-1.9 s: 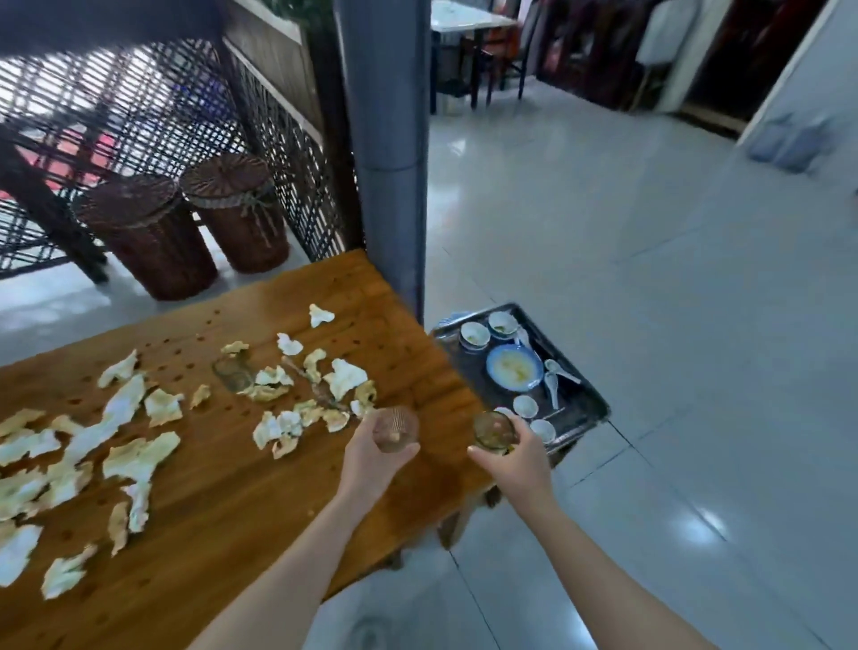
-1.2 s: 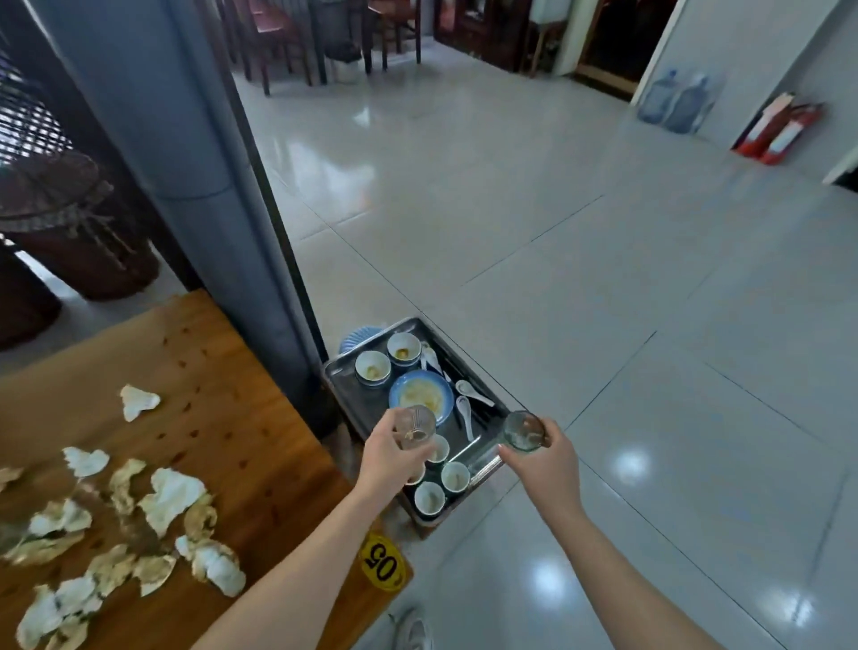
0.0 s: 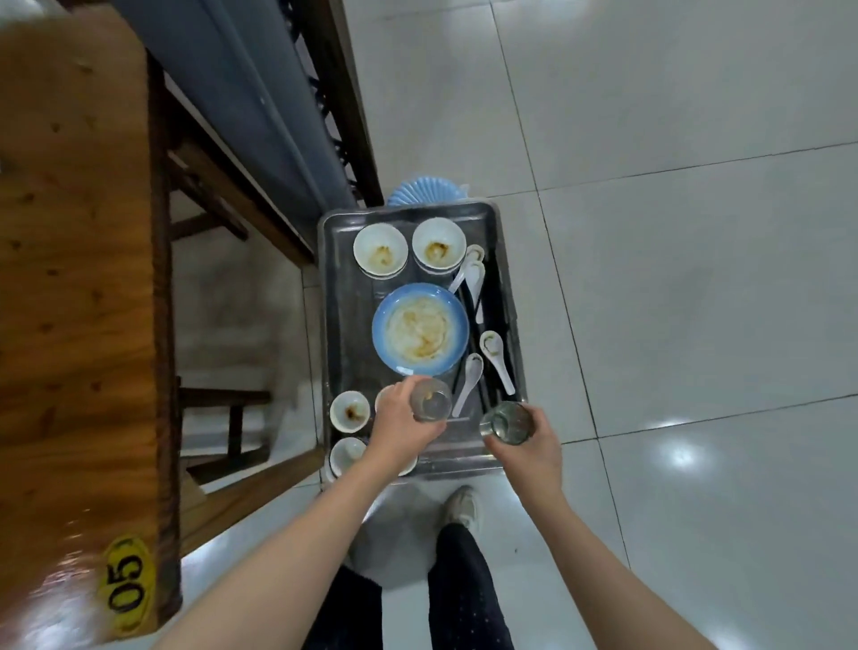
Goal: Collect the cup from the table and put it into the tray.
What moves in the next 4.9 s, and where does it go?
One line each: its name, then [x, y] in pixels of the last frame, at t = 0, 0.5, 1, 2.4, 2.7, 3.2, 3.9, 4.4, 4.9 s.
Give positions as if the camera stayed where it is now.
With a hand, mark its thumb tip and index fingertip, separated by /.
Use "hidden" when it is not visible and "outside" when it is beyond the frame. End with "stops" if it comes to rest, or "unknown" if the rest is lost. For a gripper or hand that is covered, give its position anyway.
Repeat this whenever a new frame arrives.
clear drinking glass: [430, 399] [443, 409] [448, 405] [444, 408] [444, 408] [444, 408] [444, 408] [444, 408] hidden
greenish drinking glass: [508, 423] [497, 427] [486, 407] [480, 412] [486, 409] [485, 413] hidden hidden hidden
left hand: [447, 424]/[438, 384] [448, 424]/[442, 393] [451, 423]/[446, 392] [404, 425]/[388, 384] [398, 425]/[383, 384] [383, 445]/[364, 397] outside outside outside
right hand: [483, 436]/[506, 410] [478, 440]/[494, 412] [470, 424]/[483, 393] [467, 430]/[484, 400] [473, 428]/[487, 396] [478, 439]/[497, 392] [193, 507]/[197, 409] outside outside

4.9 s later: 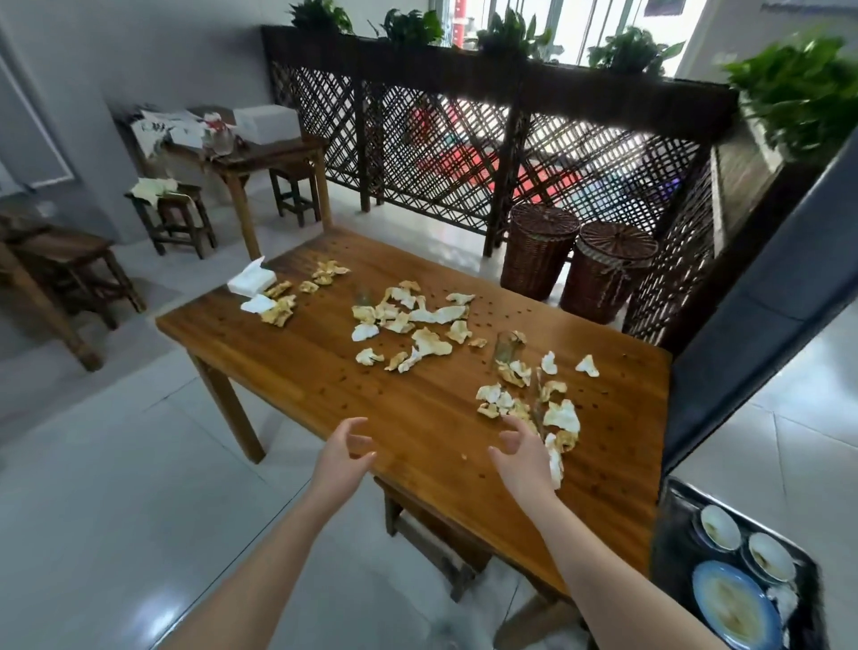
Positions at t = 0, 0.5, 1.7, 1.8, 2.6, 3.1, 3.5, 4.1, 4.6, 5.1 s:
greenish drinking glass: [505, 348] [505, 348] [477, 320] [463, 311] [407, 293] [449, 312] [498, 369] [584, 529] outside outside
dark-tinted drinking glass: [362, 296] [362, 296] [362, 296] [362, 296] [364, 294] [409, 295] [460, 332] [540, 444] [668, 560] [836, 610]
left hand: [379, 446]/[365, 417] [418, 372]/[413, 351] [405, 305]/[406, 295] [397, 299]/[400, 288] [366, 297]/[366, 281] [412, 302]/[414, 284] [460, 340]/[469, 321] [536, 469]/[555, 438] [664, 593]/[691, 561] [839, 640]/[854, 607]
right hand: [490, 446]/[503, 414] [502, 386]/[520, 369] [460, 316]/[481, 309] [445, 309]/[467, 301] [391, 294]/[409, 282] [430, 309]/[453, 302] [476, 358]/[507, 359] [551, 509]/[597, 519] [666, 638]/outside outside

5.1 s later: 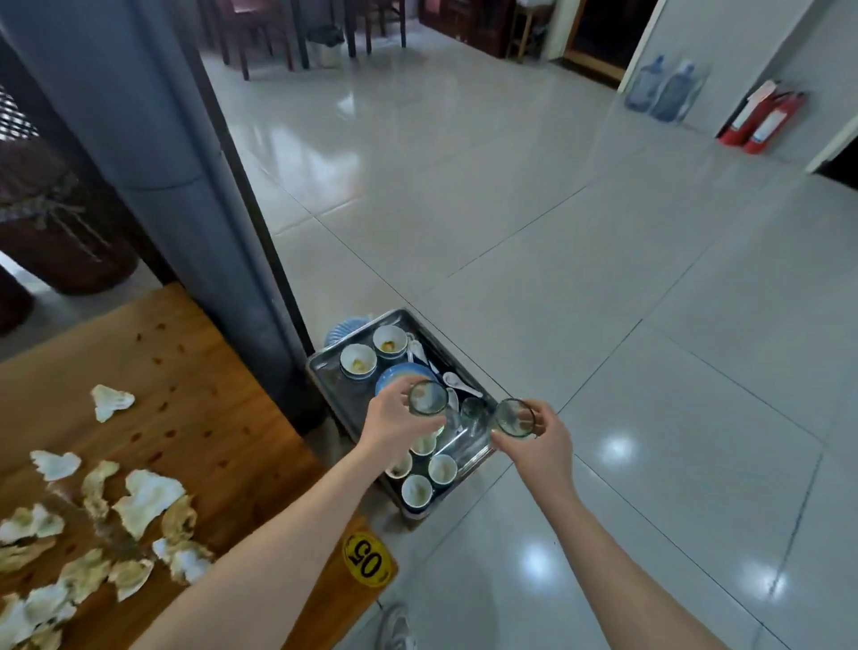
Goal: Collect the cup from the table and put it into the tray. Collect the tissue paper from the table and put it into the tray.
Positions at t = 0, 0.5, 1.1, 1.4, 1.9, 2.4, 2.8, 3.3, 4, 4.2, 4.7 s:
greenish drinking glass: [515, 418] [507, 382] [502, 394] [495, 415] [491, 426] stops
dark-tinted drinking glass: [428, 398] [434, 390] [458, 419] [455, 438] [459, 444] stops
left hand: [444, 421]/[430, 384] [454, 409]/[441, 379] [480, 424]/[452, 413] [473, 441]/[450, 428] [471, 450]/[452, 436] [475, 458]/[452, 436] [463, 449]/[448, 424] [413, 424]/[396, 396] [167, 545]/[152, 519] [81, 641]/[59, 612] outside
right hand: [490, 438]/[512, 408] [493, 399]/[505, 375] [495, 409]/[499, 385] [491, 428]/[491, 406] [493, 440]/[485, 419] [504, 437]/[497, 414] [516, 418]/[509, 399] [471, 390]/[464, 369] [302, 441]/[290, 413] [237, 477]/[219, 452] [146, 539]/[120, 523]

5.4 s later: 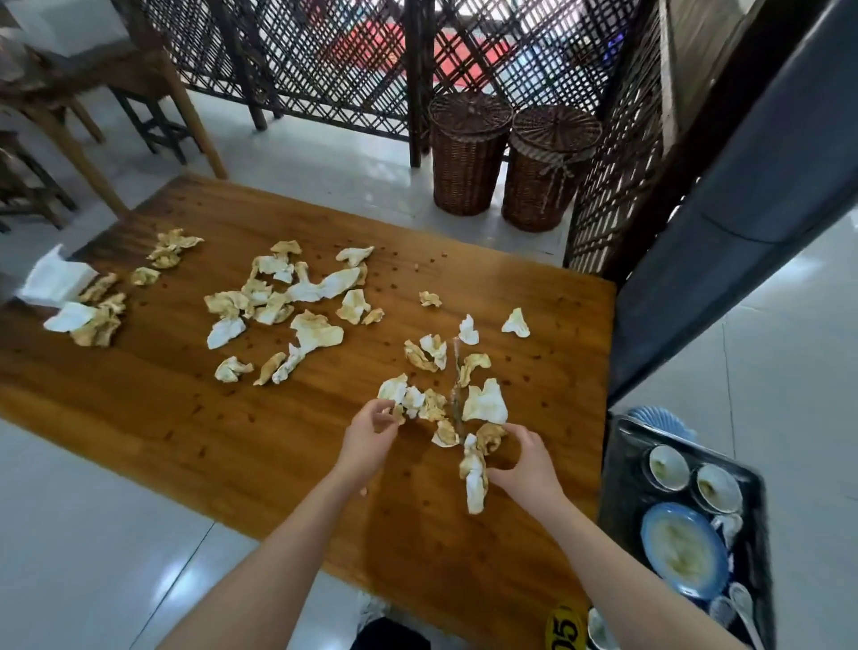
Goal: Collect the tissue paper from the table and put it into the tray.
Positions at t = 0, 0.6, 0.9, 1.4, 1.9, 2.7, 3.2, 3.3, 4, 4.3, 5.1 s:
wad of stained tissues: [477, 458] [481, 456] [479, 437] [482, 419] [476, 428] [531, 472] [548, 478] [555, 474] [679, 523] [712, 552] [716, 561]
wad of stained tissues: [413, 399] [413, 399] [417, 404] [414, 404] [419, 409] [430, 424] [450, 432] [460, 429] [613, 489] [651, 517] [683, 542]
left hand: [393, 421]/[391, 399] [393, 404]/[398, 388] [389, 399]/[396, 380] [380, 392]/[387, 376] [393, 402]/[399, 379] [444, 436]/[449, 412] [455, 427]/[466, 416] [468, 425]/[480, 415] [655, 491]/[670, 487] [707, 521]/[724, 517] [768, 572]/[796, 509]
right hand: [482, 468]/[500, 425] [464, 478]/[471, 443] [469, 450]/[467, 431] [470, 445]/[481, 399] [470, 439]/[470, 413] [513, 472]/[526, 454] [536, 484]/[546, 466] [547, 483]/[557, 466] [722, 554]/[724, 526] [767, 584]/[770, 560] [786, 598]/[804, 569]

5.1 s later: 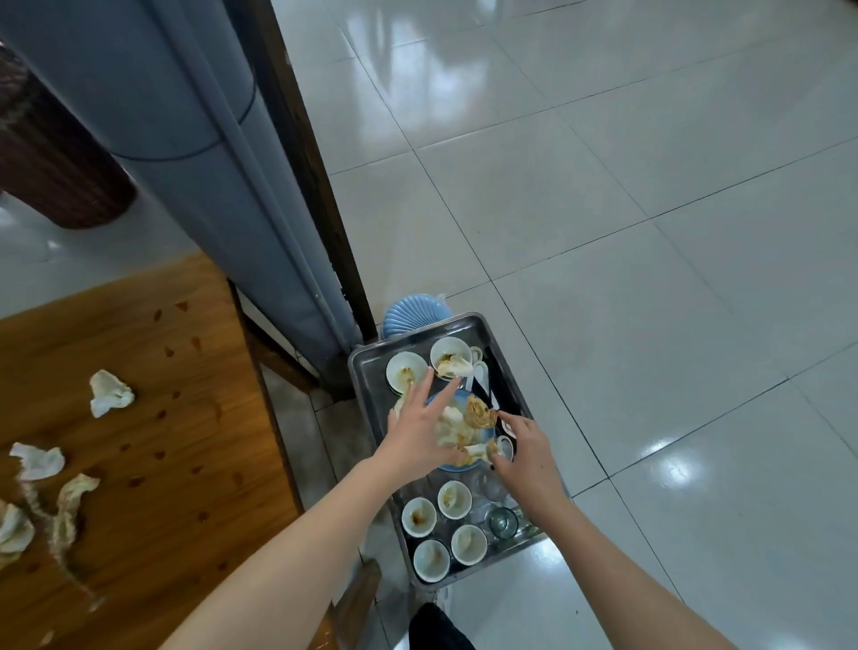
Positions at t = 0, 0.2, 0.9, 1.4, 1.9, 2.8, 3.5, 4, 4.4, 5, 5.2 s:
wad of stained tissues: [449, 426] [456, 446] stops
twisted plastic wrapper strip: [56, 547] [56, 547] [56, 547] [56, 547] [56, 547] [56, 547] [56, 547] [56, 547] [56, 547] [63, 524] [66, 534]
left hand: [465, 453]/[458, 376] [442, 455]/[432, 386] [238, 512]/[236, 471] outside/[9, 619] outside outside outside outside outside outside outside
right hand: [492, 453]/[495, 413] [485, 454]/[490, 412] [346, 489]/[339, 452] [151, 584]/[137, 542] [83, 628]/[68, 587] outside outside/[141, 643] outside/[55, 627] [42, 633]/[53, 574] [76, 600]/[66, 593] [76, 607]/[69, 599]

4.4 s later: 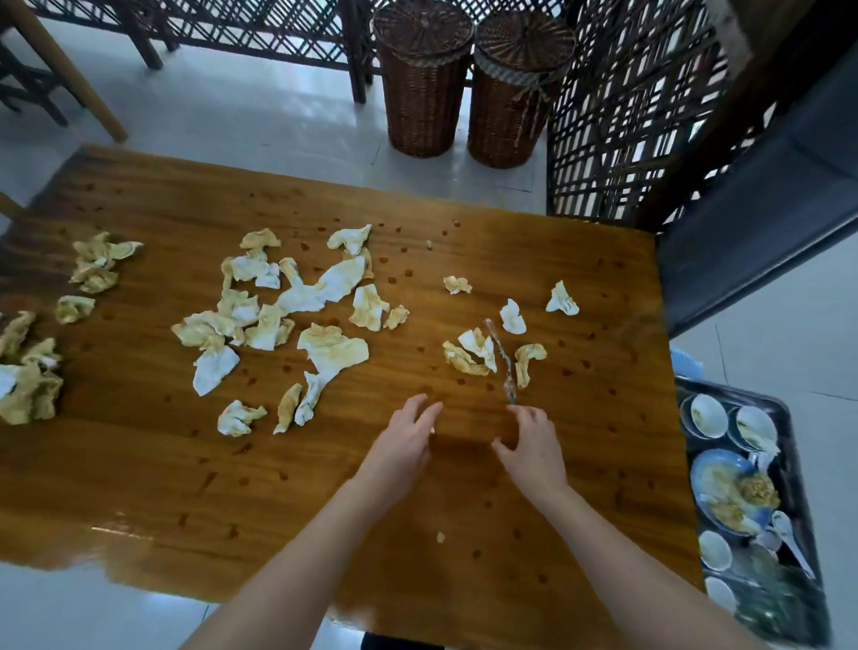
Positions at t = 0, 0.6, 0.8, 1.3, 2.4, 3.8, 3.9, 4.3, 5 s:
small stained tissue scrap: [430, 432] [421, 437] [432, 479] [443, 535] [442, 390] hidden hidden hidden hidden
twisted plastic wrapper strip: [505, 365] [509, 372] [516, 380] [526, 399] [542, 341] [611, 397] [627, 398] [740, 425] outside
left hand: [423, 438]/[438, 390] [416, 437]/[436, 405] [427, 488]/[446, 453] [438, 540]/[454, 523] [446, 393]/[457, 372] [455, 416]/[492, 396] [474, 415]/[511, 394] [653, 434]/[667, 418] [835, 461]/[836, 451]
right hand: [492, 435]/[506, 401] [512, 428]/[499, 418] [520, 434]/[508, 424] [536, 460]/[521, 451] [545, 399]/[535, 388] [594, 455]/[585, 441] [611, 458]/[602, 444] [758, 495]/[745, 483] outside

